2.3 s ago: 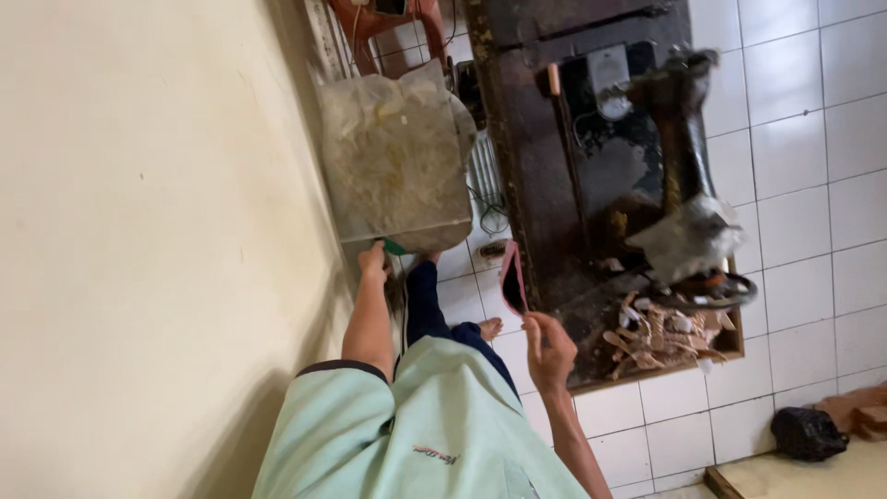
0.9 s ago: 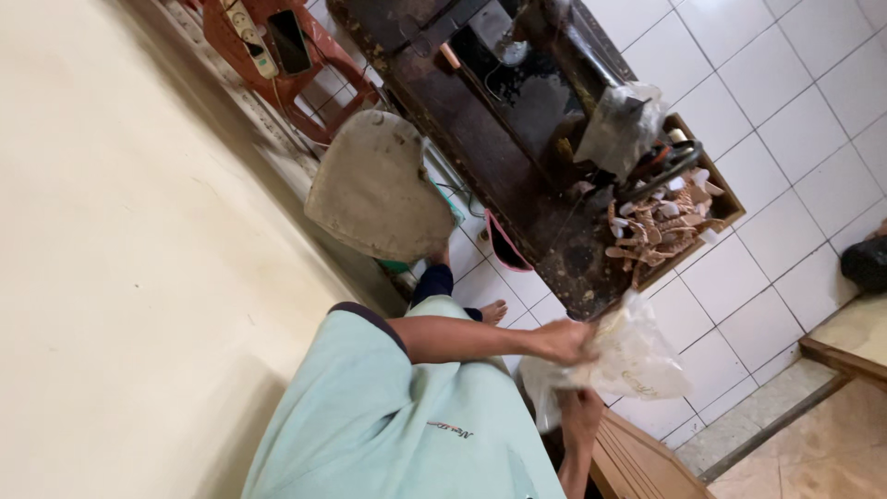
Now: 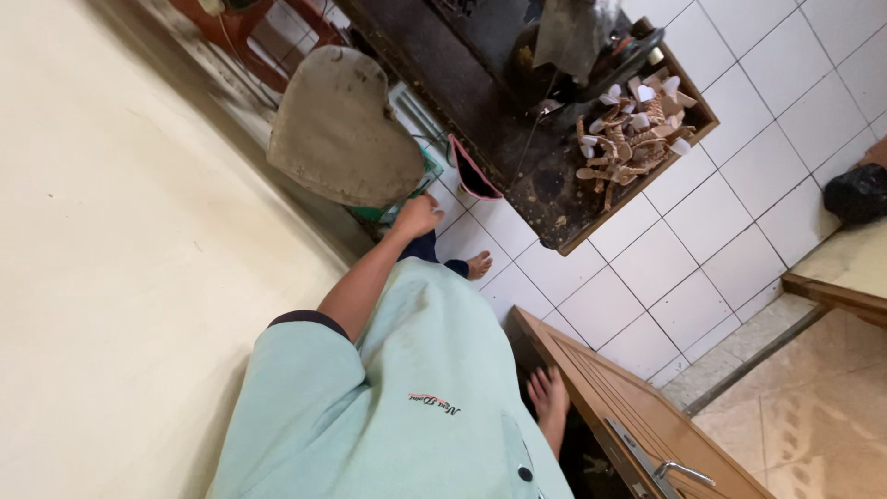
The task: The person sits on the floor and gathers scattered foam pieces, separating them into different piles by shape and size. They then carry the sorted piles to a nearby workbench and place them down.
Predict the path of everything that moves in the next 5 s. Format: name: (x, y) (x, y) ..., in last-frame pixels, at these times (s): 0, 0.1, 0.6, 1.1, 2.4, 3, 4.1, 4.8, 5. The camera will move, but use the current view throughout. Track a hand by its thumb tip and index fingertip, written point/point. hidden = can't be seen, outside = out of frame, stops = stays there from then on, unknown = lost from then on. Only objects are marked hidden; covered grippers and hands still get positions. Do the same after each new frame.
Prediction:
green stool with grey cushion: (344, 132) (344, 131) (343, 134) (340, 137) (323, 119) (358, 144) stops
wooden door with metal handle: (631, 416) (616, 412) (678, 457) stops
left hand: (452, 208)/(445, 198) (438, 206)/(428, 204) (347, 177)/(338, 189) (328, 142)/(318, 172) (316, 143)/(295, 149) (439, 60)/(435, 20) (452, 124)/(468, 56) (481, 122)/(498, 54) (505, 114)/(510, 69)
right hand: (559, 347)/(554, 348) (536, 304)/(534, 305) (416, 181)/(422, 172) (355, 136)/(375, 129) (331, 164)/(346, 141) (431, 86)/(449, 60) (487, 175)/(526, 147) (528, 177)/(534, 169) (578, 189)/(574, 178)

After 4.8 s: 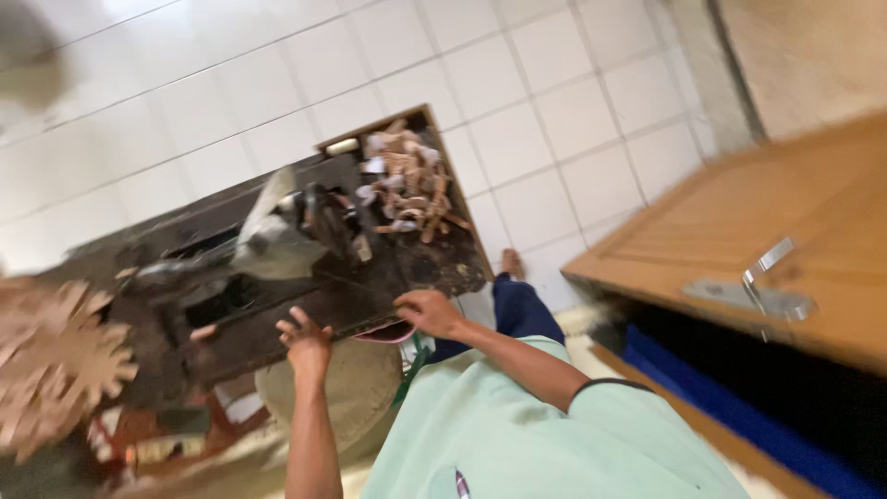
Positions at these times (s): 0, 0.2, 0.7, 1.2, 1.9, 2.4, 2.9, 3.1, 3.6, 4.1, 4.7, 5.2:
left hand: (336, 318)/(285, 290) (333, 304)/(296, 292) (449, 216)/(439, 213) (437, 190)/(426, 194) (444, 144)/(441, 163) outside outside outside outside outside outside outside
right hand: (389, 309)/(386, 297) (415, 269)/(409, 261) (521, 116)/(508, 121) (482, 45)/(471, 55) outside outside outside outside outside outside outside outside

